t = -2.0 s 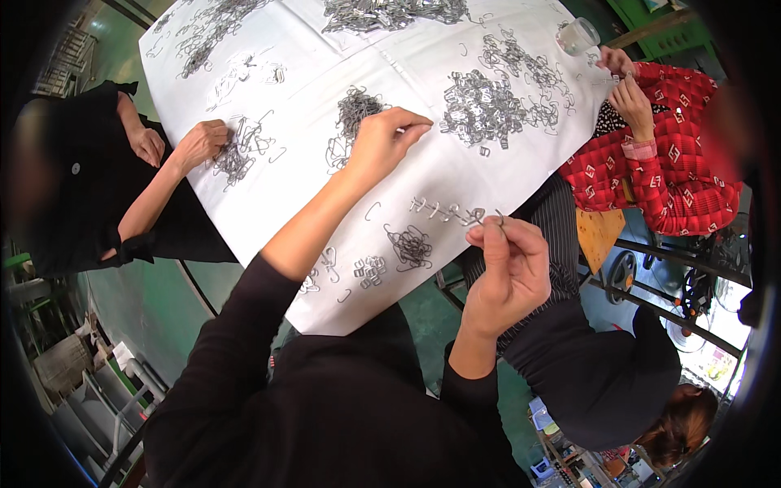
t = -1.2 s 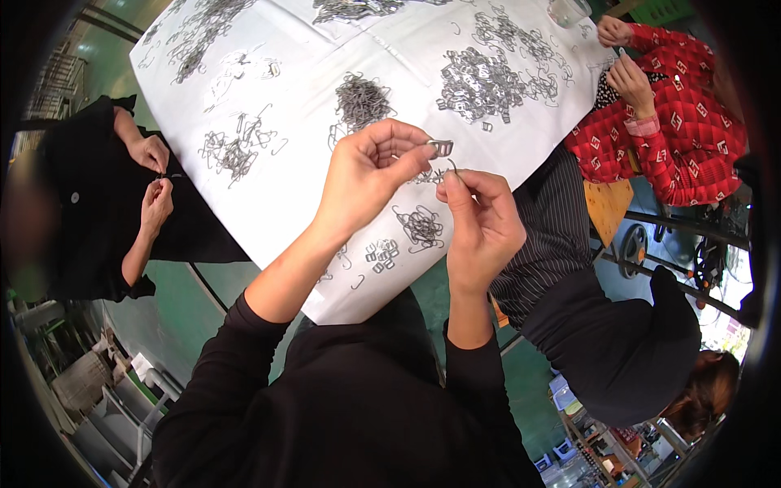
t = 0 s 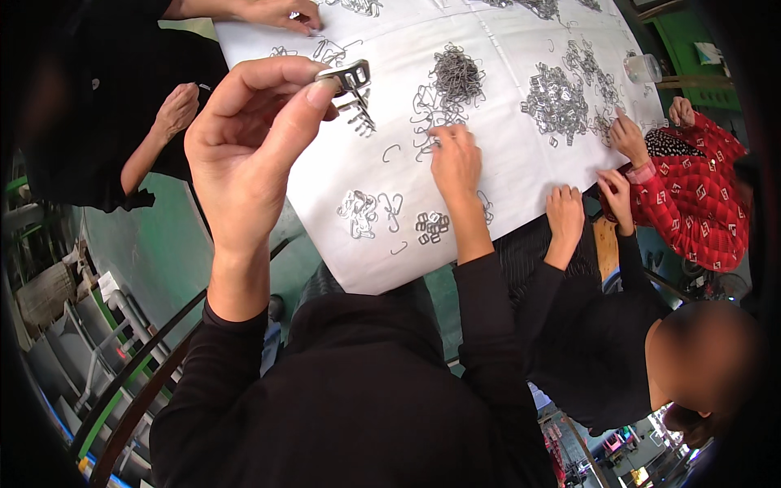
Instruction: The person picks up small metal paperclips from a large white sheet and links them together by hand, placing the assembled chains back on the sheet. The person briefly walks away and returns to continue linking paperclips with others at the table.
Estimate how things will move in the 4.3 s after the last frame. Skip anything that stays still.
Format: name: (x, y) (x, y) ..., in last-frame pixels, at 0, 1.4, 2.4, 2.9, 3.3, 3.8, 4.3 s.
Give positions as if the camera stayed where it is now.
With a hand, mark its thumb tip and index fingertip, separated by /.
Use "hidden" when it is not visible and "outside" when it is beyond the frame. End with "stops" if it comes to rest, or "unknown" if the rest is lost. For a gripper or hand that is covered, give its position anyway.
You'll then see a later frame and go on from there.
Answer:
chain of linked metal clips: (360, 110) (577, 214) (498, 162) (441, 110) (407, 56) (441, 90) (502, 96)
flat slotted metal clip: hidden hidden (537, 135) (480, 73) (429, 21) (466, 45) (516, 81)
bent wire hook: hidden hidden hidden hidden hidden (500, 82) (543, 77)
left hand: (323, 97)/(316, 70) (516, 111)/(516, 102) (532, 132)/(535, 125) (469, 76)/(473, 65) (422, 23)/(427, 16) (460, 60)/(455, 44) (504, 95)/(507, 75)
right hand: (435, 146)/(430, 140) (588, 234)/(597, 243) (514, 158)/(529, 166) (466, 125)/(469, 124) (423, 140)/(427, 137) (514, 90)/(532, 79) (552, 89)/(577, 88)

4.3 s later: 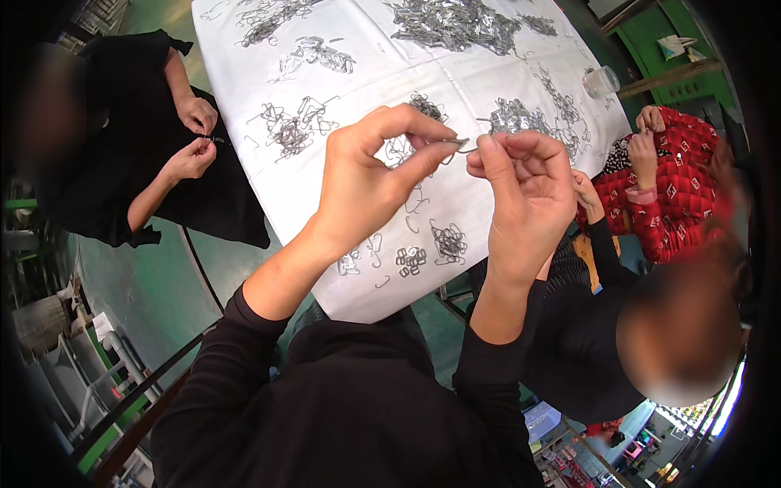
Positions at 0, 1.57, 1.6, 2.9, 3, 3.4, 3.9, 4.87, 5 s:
chain of linked metal clips: (444, 156) (504, 365) (501, 368) (425, 346) (423, 341) (426, 340) (429, 331) (455, 319) (455, 314)
bent wire hook: (477, 135) (536, 401) (532, 402) hidden hidden hidden hidden hidden hidden
left hand: (446, 154)/(447, 137) (465, 176)/(462, 170) (464, 174)/(461, 169) (431, 353)/(436, 348) (428, 350)/(433, 344) (422, 344)/(425, 339) (423, 334)/(426, 327) (456, 176)/(455, 166) (456, 204)/(456, 196)
right hand: (485, 145)/(508, 138) (529, 400)/(545, 416) (525, 401)/(541, 417) (434, 356)/(440, 369) (442, 352)/(450, 360) (408, 219)/(413, 216) (453, 338)/(468, 332) (456, 338)/(469, 347) (455, 335)/(468, 344)

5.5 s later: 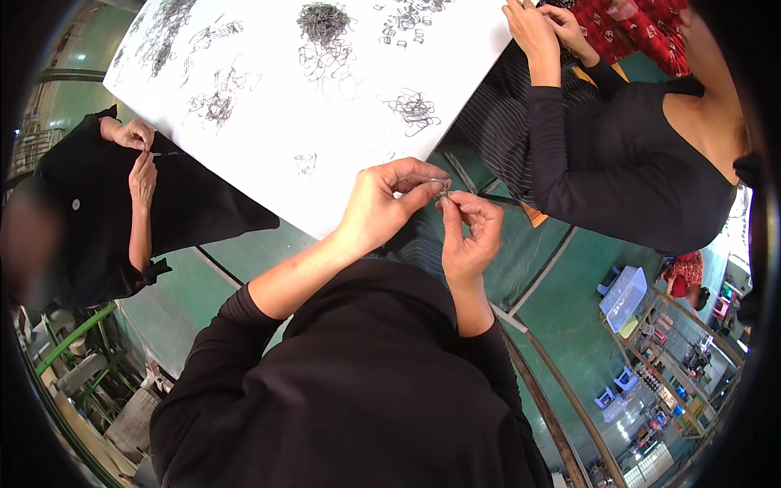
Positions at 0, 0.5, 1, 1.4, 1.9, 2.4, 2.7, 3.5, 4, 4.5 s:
chain of linked metal clips: (439, 195) (426, 202) (420, 199) (415, 197) (409, 194) (447, 184) (447, 172) (447, 182) (436, 192) hidden
bent wire hook: hidden hidden hidden hidden (432, 163) (455, 181) hidden hidden hidden hidden
left hand: (435, 190)/(442, 180) (420, 208)/(425, 198) (420, 213)/(424, 201) (418, 217)/(422, 206) (417, 198)/(422, 188) (433, 183)/(435, 174) (402, 65)/(401, 56) (443, 169)/(449, 164) (431, 200)/(434, 190) (431, 207)/(431, 199)
right hand: (445, 202)/(464, 203) (419, 135)/(424, 133) (350, 82)/(353, 82) (345, 78)/(351, 74) (434, 161)/(442, 153) (461, 186)/(473, 184) (467, 189)/(481, 193) (450, 189)/(463, 191) (438, 146)/(443, 142) (325, 79)/(329, 74)

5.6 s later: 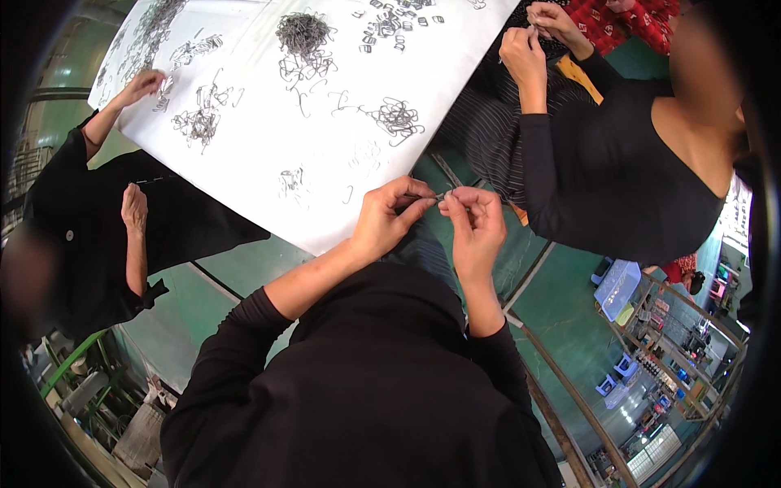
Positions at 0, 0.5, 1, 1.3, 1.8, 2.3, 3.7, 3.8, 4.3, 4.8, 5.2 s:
chain of linked metal clips: (437, 198) (431, 181) (425, 193) (429, 210) (411, 203) hidden (432, 186) (434, 184) (434, 176) (430, 199) hidden
flat slotted metal clip: hidden hidden hidden hidden hidden hidden hidden hidden (425, 133) (430, 189) hidden
left hand: (427, 202)/(427, 194) (366, 53)/(356, 49) (424, 178)/(426, 171) (420, 202)/(426, 193) (413, 211)/(415, 202) (411, 212)/(412, 202) (381, 79)/(383, 72) (378, 54)/(378, 47) (420, 123)/(420, 124) (423, 191)/(427, 182) (412, 211)/(418, 196)
right hand: (449, 199)/(460, 196) (451, 203)/(466, 208) (434, 202)/(449, 206) (430, 211)/(442, 215) (422, 155)/(428, 148) (315, 61)/(315, 61) (453, 202)/(455, 201) (454, 203)/(456, 201) (448, 191)/(451, 187) (434, 202)/(437, 194) (355, 85)/(356, 83)

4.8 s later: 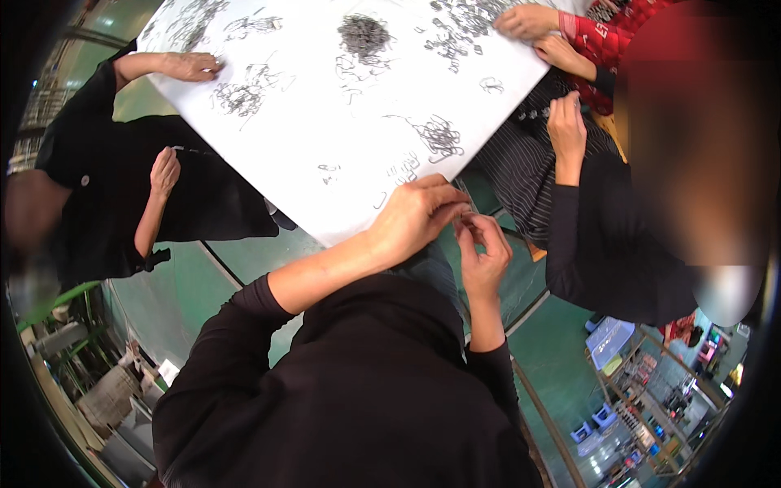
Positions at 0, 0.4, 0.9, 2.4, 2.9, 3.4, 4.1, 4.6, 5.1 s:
chain of linked metal clips: (463, 217) hidden hidden (453, 196) (471, 191) (468, 192) stops
left hand: (458, 209)/(463, 200) (443, 225)/(451, 213) (441, 235)/(455, 216) (446, 200)/(449, 191) (463, 194)/(464, 183) (479, 193)/(483, 182) (426, 53)/(426, 52) (456, 131)/(458, 123) (459, 183)/(466, 176)
right hand: (464, 221)/(468, 214) (407, 97)/(408, 95) (359, 77)/(361, 74) (470, 195)/(485, 186) (485, 188)/(495, 188) (501, 187)/(507, 194) (478, 207)/(492, 220) (482, 203)/(490, 215) (467, 201)/(479, 211)

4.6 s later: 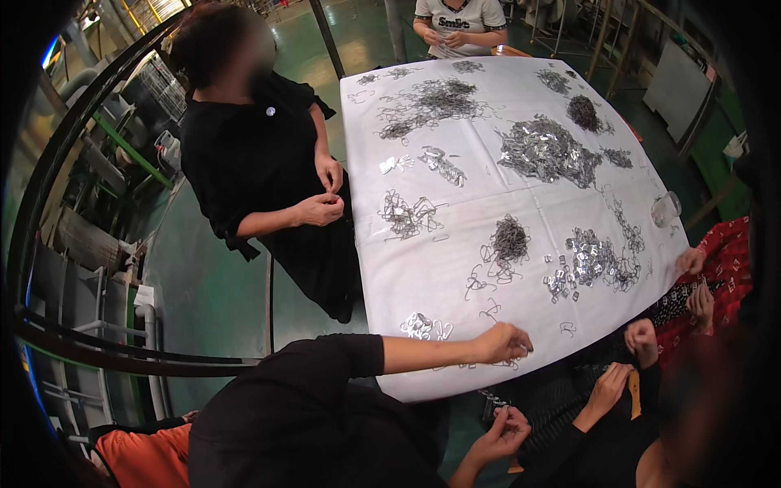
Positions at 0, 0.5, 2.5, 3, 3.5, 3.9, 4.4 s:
left hand: (523, 352)/(528, 347) (503, 391)/(510, 388) (486, 406)/(494, 400) (497, 393)/(502, 389) (544, 277)/(546, 275) (517, 378)/(519, 378) (496, 405)/(507, 403)
right hand: (506, 410)/(506, 421) (498, 404)/(502, 415) (508, 411)/(535, 405) (509, 422)/(526, 428) (499, 424)/(516, 428) (499, 412)/(514, 414) (497, 415)/(512, 415)

